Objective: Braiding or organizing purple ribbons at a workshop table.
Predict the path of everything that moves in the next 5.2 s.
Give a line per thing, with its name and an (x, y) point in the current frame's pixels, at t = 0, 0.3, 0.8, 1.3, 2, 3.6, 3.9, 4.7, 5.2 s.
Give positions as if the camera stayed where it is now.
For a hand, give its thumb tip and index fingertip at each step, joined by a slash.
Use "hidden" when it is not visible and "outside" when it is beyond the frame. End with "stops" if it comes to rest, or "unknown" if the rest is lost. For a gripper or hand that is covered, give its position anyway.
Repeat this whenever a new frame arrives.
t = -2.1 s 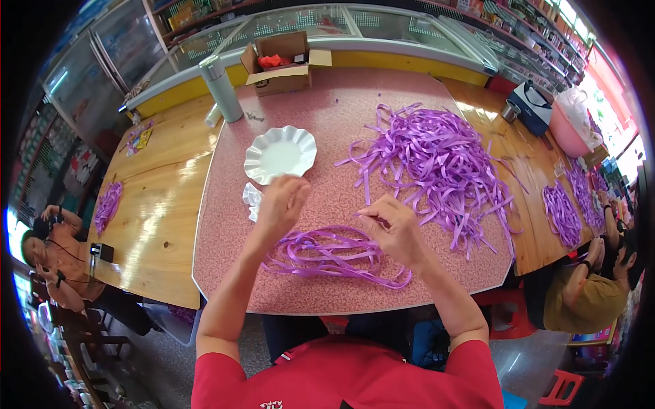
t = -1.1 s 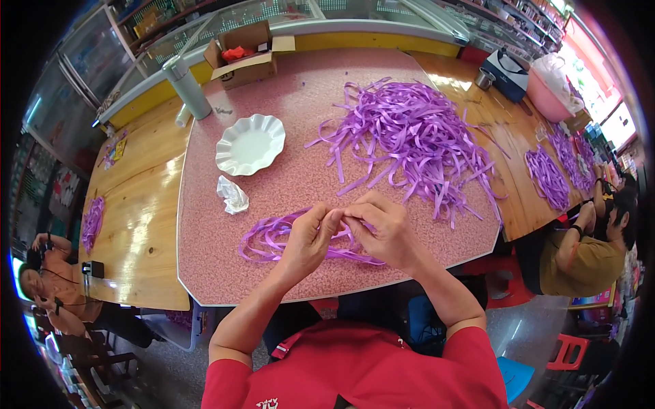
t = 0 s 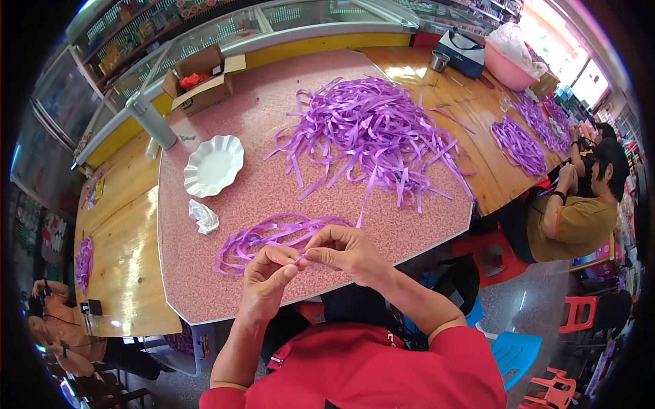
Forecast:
purple satin ribbon: (361, 218) (354, 220) (360, 214) (352, 214) (356, 211) (361, 212) (352, 210) (352, 206) (350, 204)
left hand: (297, 268)/(291, 264) (300, 254)/(295, 248) (304, 252)/(304, 247) (307, 253)/(300, 249) (299, 238)/(306, 234) (309, 239)/(303, 235) stops
right hand: (311, 249)/(306, 246) (310, 245)/(307, 240) (311, 241)/(310, 240) (309, 238)/(306, 242) (318, 242)/(314, 236) (316, 233)/(317, 233) stops

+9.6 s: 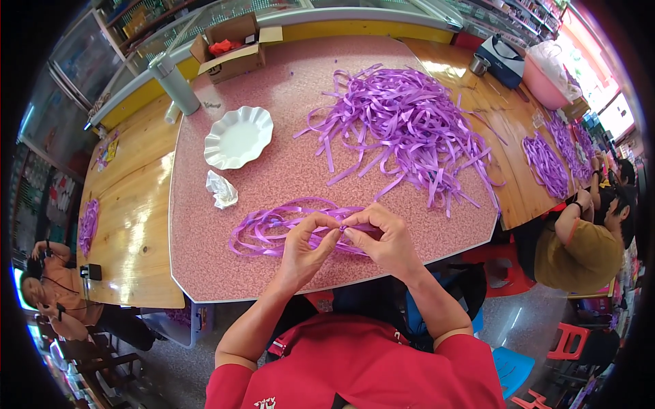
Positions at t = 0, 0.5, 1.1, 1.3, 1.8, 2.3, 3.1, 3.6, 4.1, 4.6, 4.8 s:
purple satin ribbon: (378, 197) (374, 200) (374, 202) (374, 203) (374, 203) (374, 202) (379, 199) (377, 205) (379, 202) (405, 235) (416, 219)
left hand: (337, 233)/(336, 227) (340, 235)/(336, 231) (342, 238)/(338, 233) (342, 239)/(339, 234) (341, 239)/(338, 235) (344, 236)/(341, 226) (342, 260)/(333, 275) (324, 239)/(331, 252) (356, 242)/(353, 230) (392, 245)/(401, 227) (371, 215)/(378, 204)
right hand: (348, 233)/(347, 222) (353, 235)/(351, 227) (351, 238)/(349, 229) (351, 238)/(350, 228) (353, 239)/(352, 230) (356, 237)/(353, 231) (352, 252)/(352, 250) (376, 227)/(381, 222) (370, 236)/(375, 228) (504, 273)/(489, 276) (540, 250)/(531, 247)

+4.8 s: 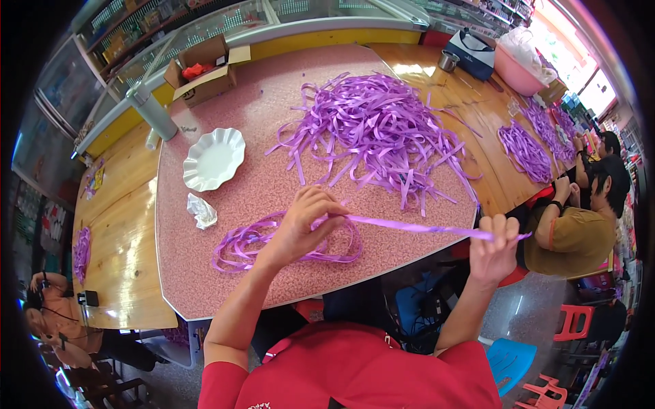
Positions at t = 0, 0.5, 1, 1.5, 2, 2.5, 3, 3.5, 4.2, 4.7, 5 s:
purple satin ribbon: (384, 223) (362, 216) (369, 221) (379, 221) (383, 218) (384, 217) (382, 220) (390, 222) (391, 234) stops
left hand: (342, 223)/(347, 212) (253, 235)/(250, 233) (325, 256)/(322, 255) (301, 243)/(301, 244) (250, 186)/(244, 182) (259, 201)/(263, 212) (299, 220)/(304, 228) (307, 232)/(313, 239) (314, 245)/(306, 244) (317, 251)/(316, 245) (301, 252)/(297, 249)
right hand: (519, 238)/(509, 237) (511, 198)/(506, 193) (333, 251)/(325, 223) (314, 231)/(304, 217) (303, 199)/(298, 191) (309, 203)/(305, 198) (312, 225)/(307, 218) (321, 234)/(316, 229) (325, 238)/(322, 236) (323, 232)/(321, 239) (328, 230)/(325, 231)

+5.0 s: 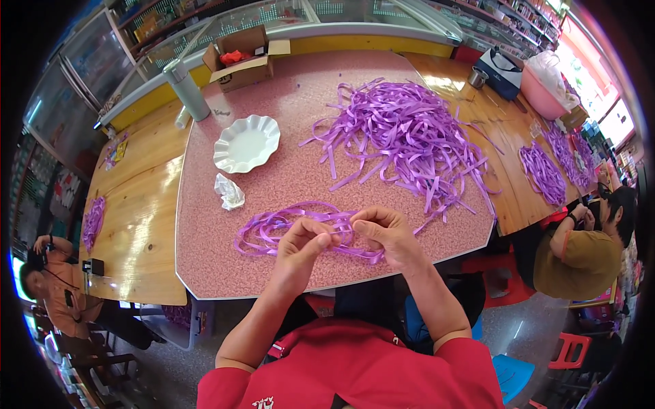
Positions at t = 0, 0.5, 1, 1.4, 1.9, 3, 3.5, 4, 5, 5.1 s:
left hand: (330, 241)/(326, 237) (339, 238)/(336, 233) (343, 240)/(338, 234) (333, 225)/(338, 229) (340, 236)/(340, 229) (340, 227)/(337, 216) (338, 228)/(329, 219) (333, 228)/(331, 218) (348, 236)/(346, 229) (348, 237)/(345, 229)
right hand: (358, 222)/(354, 223) (351, 223)/(349, 227) (352, 226)/(347, 230) (349, 242)/(347, 237) (348, 237)/(349, 229) (349, 221)/(348, 220) (348, 217)/(343, 221) (350, 220)/(345, 223) (358, 235)/(354, 228) (358, 235)/(355, 228)

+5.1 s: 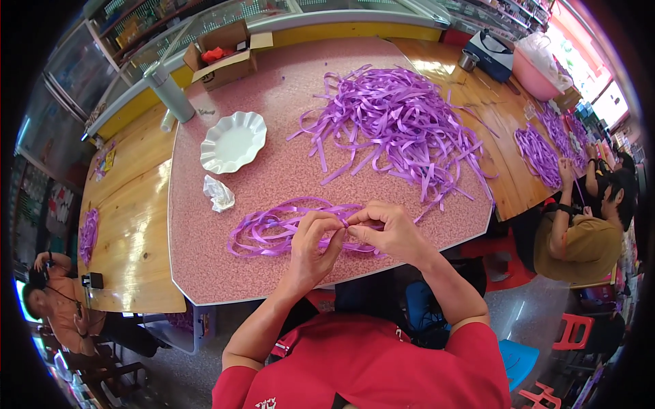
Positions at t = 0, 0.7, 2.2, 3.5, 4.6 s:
left hand: (343, 232)/(339, 225) (343, 234)/(338, 228) (349, 243)/(341, 233) (346, 239)/(340, 236) (323, 261)/(320, 262)
right hand: (353, 230)/(349, 222) (354, 231)/(351, 225) (356, 235)/(353, 234) (355, 236)/(351, 230) (346, 251)/(348, 249)

